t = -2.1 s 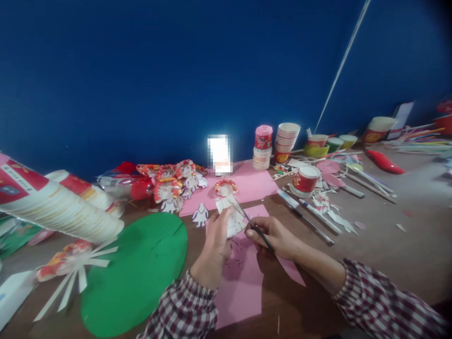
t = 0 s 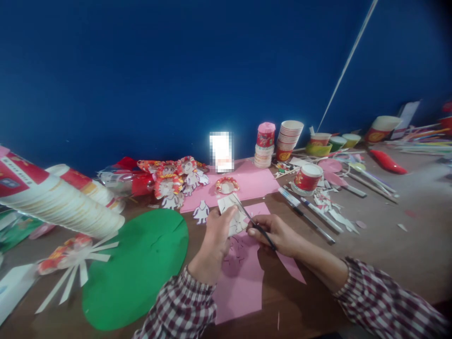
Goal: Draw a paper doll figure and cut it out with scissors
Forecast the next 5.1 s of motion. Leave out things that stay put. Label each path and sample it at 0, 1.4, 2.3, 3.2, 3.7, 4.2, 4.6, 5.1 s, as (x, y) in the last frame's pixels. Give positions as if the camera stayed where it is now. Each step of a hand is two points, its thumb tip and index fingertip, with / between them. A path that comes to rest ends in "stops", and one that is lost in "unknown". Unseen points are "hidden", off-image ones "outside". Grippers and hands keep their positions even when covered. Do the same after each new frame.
left hand: (239, 206)/(237, 208) (241, 209)/(239, 210) (241, 208)/(241, 211) (243, 211)/(241, 212) (243, 212)/(238, 214) (243, 212)/(239, 214) (245, 214)/(243, 215) (245, 215)/(242, 216)

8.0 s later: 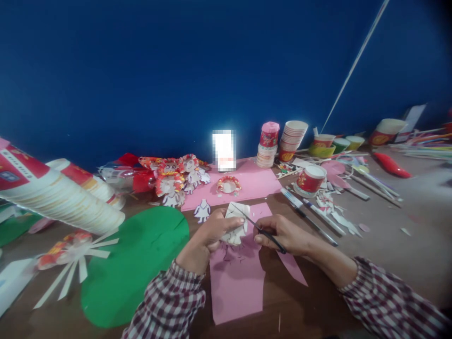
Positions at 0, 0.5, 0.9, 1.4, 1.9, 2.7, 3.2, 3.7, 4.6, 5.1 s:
left hand: (247, 220)/(243, 219) (246, 219)/(243, 218) (248, 218)/(245, 218) (250, 220)/(248, 221) (249, 219)/(246, 221) (246, 210)/(245, 210) stops
right hand: (254, 242)/(262, 243) (253, 241)/(267, 241) (255, 238)/(261, 242) (256, 237)/(261, 241) (254, 237)/(262, 241) (253, 235)/(258, 237) (253, 234)/(260, 238) (253, 233)/(259, 237) (255, 236)/(259, 238) (257, 235)/(261, 236)

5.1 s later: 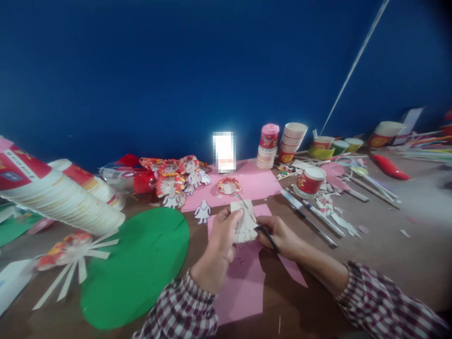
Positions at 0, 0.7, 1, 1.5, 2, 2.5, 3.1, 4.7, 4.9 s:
black-handled scissors: (256, 223) (257, 222) (259, 226) (271, 201) (268, 202) (271, 201) (274, 201) (267, 206) (262, 208)
white paper piece with doll drawing: (244, 221) (244, 221) (244, 222) (241, 218) (249, 222) (254, 229) (250, 217) (241, 206) (232, 203)
left hand: (245, 209)/(245, 210) (245, 210)/(244, 210) (245, 208)/(244, 210) (244, 212)/(245, 211) (252, 218)/(252, 213) (256, 224)/(257, 224) (241, 204)/(244, 203) (250, 212)/(246, 212) (241, 208)/(235, 207)
right hand: (257, 236)/(261, 237) (258, 236)/(259, 237) (254, 236)/(258, 235) (262, 207)/(261, 206) (259, 218)/(258, 206) (262, 216)/(261, 205) (266, 212)/(266, 200) (256, 217)/(259, 204) (256, 221)/(257, 209)

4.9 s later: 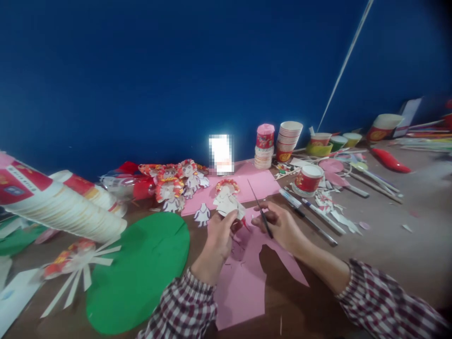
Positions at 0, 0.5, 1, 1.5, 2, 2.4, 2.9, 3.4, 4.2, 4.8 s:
black-handled scissors: (260, 209) (253, 211) (257, 225) (249, 226) stops
white paper piece with doll drawing: (230, 205) (218, 203) (218, 201) (224, 203) (225, 203) (226, 203) stops
left hand: (239, 210)/(233, 209) (228, 206)/(222, 209) (229, 205)/(222, 208) (235, 210)/(230, 210) (235, 211)/(230, 211) (236, 210)/(230, 211) (237, 211)/(232, 210) stops
right hand: (254, 222)/(255, 210) (254, 227)/(247, 210) (249, 231)/(248, 227) (250, 236)/(245, 235) (250, 235)/(246, 235) (251, 236)/(246, 233) (251, 237)/(246, 235) stops

